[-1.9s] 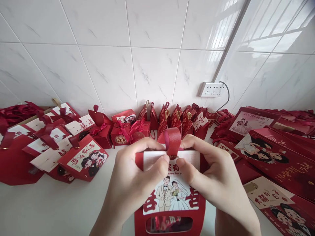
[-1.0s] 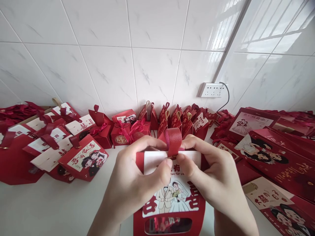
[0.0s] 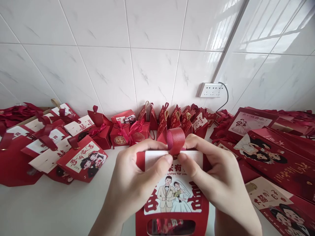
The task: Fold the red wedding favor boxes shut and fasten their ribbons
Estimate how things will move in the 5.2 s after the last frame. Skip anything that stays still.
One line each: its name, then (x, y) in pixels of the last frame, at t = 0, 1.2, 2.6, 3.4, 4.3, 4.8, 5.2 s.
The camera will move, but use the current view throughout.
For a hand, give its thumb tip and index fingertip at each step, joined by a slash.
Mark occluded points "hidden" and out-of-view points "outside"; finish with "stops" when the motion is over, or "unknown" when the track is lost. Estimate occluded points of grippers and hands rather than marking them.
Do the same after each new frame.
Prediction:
left hand: (172, 153)/(168, 155) (179, 164)/(182, 164) (162, 151)/(165, 161) (163, 155)/(171, 164) (168, 152)/(167, 150) (164, 145)/(162, 161) (165, 145)/(161, 161)
right hand: (177, 154)/(176, 160) (185, 146)/(192, 134) (175, 154)/(179, 153) (176, 157)/(175, 165) (172, 161)/(170, 165) (173, 161)/(168, 163) (173, 158)/(168, 162)

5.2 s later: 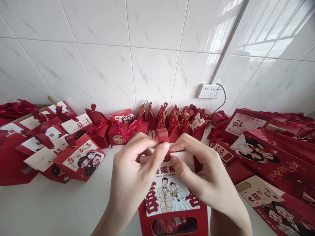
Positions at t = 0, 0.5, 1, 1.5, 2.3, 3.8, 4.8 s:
red favor box with bride-and-groom card: (172, 195) (171, 191) (171, 187) (175, 192) (171, 189) (172, 194) (175, 194)
left hand: (164, 143)/(160, 159) (164, 144)/(162, 158) (166, 146)/(165, 140) (168, 151)/(169, 156) (166, 149)/(167, 145) (168, 152)/(169, 147) (169, 153)/(172, 145)
right hand: (172, 157)/(167, 160) (170, 157)/(169, 161) (172, 147)/(171, 152) (175, 143)/(179, 151) (172, 153)/(173, 156) (175, 153)/(175, 160) (176, 153)/(179, 159)

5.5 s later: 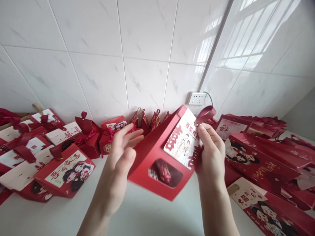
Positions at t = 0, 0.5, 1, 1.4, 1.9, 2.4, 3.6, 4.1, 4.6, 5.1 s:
red favor box with bride-and-groom card: (168, 154) (165, 137) (182, 142) (168, 129) (175, 145) (180, 131) (177, 129) (178, 130) (180, 131) (154, 179)
left hand: (140, 142)/(134, 125) (173, 159)/(139, 126) (161, 165)/(141, 128) (132, 134)/(139, 126) (130, 134)/(160, 150) (155, 152)/(153, 129) (161, 161)/(158, 133) (162, 160)/(159, 134) (167, 178)/(168, 147) unknown
right hand: (198, 125)/(194, 132) (182, 128)/(174, 128) (199, 129)/(194, 115) (213, 131)/(213, 113) (219, 135)/(223, 121) (222, 133)/(223, 111) (217, 133)/(220, 113) (219, 133)/(219, 118) (219, 131)/(216, 112) (169, 150)/(162, 134)

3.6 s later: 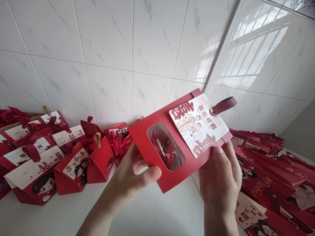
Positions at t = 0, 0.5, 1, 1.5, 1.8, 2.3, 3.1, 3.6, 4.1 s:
red favor box with bride-and-groom card: (179, 138) (180, 138) (181, 140) (156, 184) (152, 189) (152, 192) (158, 199) (157, 197) (155, 197)
left hand: (165, 164)/(162, 140) (166, 163)/(162, 141) (170, 180)/(170, 154) unknown
right hand: (213, 143)/(216, 126) (215, 143)/(215, 131) (215, 142)/(213, 125) (171, 157)/(164, 141) (169, 162)/(160, 147) (162, 161)/(160, 154) (163, 162)/(162, 163) (168, 158)/(168, 162) (166, 160)/(166, 162)

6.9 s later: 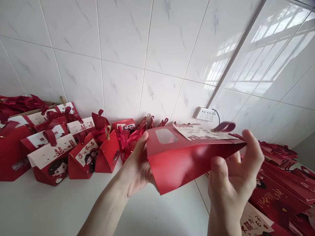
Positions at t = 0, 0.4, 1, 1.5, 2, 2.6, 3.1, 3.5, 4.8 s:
red favor box with bride-and-groom card: (187, 154) (190, 158) (192, 158) (208, 169) (190, 155) (192, 150) (218, 175) hidden hidden
left hand: (151, 131)/(170, 138) (154, 131)/(171, 141) (155, 136)/(169, 144) (181, 194)/(178, 142) (156, 132)/(169, 139) (156, 143)/(164, 137) (196, 198)/(171, 136) outside unknown
right hand: (213, 153)/(248, 129) (224, 157)/(255, 132) (233, 159)/(261, 134) (231, 141)/(220, 129) (240, 153)/(251, 128) (252, 157)/(255, 135) (271, 187)/(250, 167) unknown

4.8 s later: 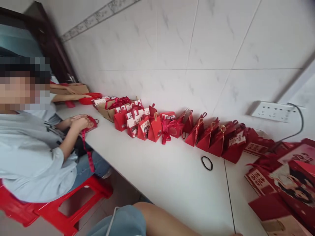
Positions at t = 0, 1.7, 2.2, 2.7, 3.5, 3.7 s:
plain red favor box with window: (120, 121) (120, 121) (122, 122) (134, 135) (175, 144) (181, 145)

